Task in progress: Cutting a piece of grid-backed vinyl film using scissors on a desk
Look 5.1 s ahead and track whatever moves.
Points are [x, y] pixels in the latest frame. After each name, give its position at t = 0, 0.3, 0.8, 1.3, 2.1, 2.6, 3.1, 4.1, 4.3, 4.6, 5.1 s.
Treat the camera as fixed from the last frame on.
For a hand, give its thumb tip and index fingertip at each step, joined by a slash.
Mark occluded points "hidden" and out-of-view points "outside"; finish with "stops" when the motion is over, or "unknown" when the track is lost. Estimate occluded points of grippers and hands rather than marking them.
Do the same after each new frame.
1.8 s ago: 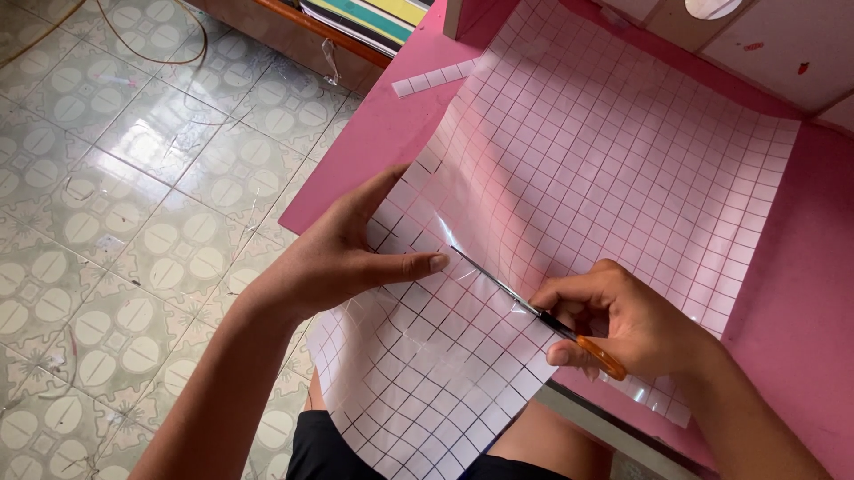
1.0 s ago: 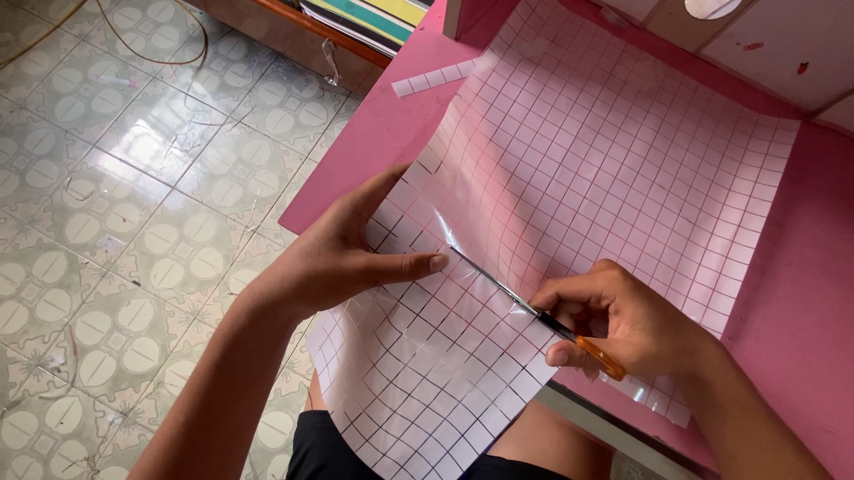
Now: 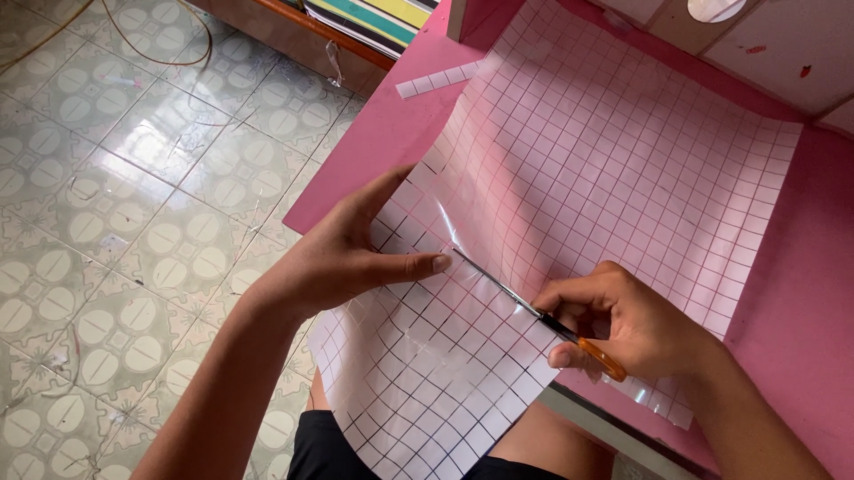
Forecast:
orange-handled scissors: [546, 319] [545, 318] [544, 318] [545, 318] [546, 320] [530, 309] stops
right hand: [545, 363]/[542, 346] [546, 364]/[543, 345] [547, 364]/[541, 345] [550, 365]/[535, 344] [552, 364]/[535, 346] [537, 354]/[528, 334] [533, 354]/[518, 329] stops

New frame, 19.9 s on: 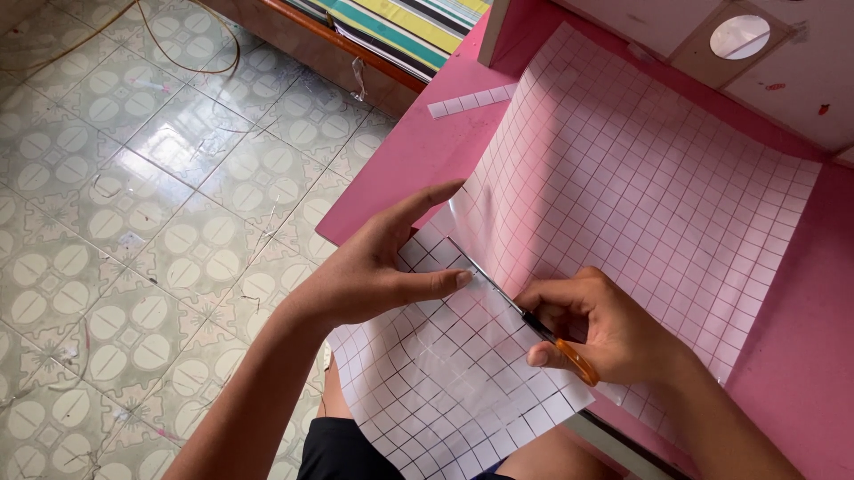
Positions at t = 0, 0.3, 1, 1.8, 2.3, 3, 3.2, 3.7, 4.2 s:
orange-handled scissors: [527, 317] [527, 317] [526, 317] [525, 316] [525, 317] [527, 309] [530, 313] [510, 303] [505, 300]
large grid-backed vinyl sheet: [568, 251] [569, 250] [568, 252] [568, 251] [568, 252] [583, 238] [577, 244] [562, 246] [557, 231]
left hand: [465, 280]/[465, 185] [465, 279]/[464, 184] [464, 278]/[465, 185] [464, 277]/[465, 185] [466, 277]/[465, 184] [445, 265]/[438, 245] [453, 270]/[442, 281] [450, 263]/[413, 286] [447, 265]/[417, 289]
right hand: [529, 358]/[530, 343] [527, 360]/[531, 343] [527, 359]/[529, 342] [524, 358]/[530, 342] [523, 360]/[527, 340] [519, 345]/[521, 332] [524, 351]/[520, 338] [508, 341]/[507, 328] [504, 342]/[503, 325]

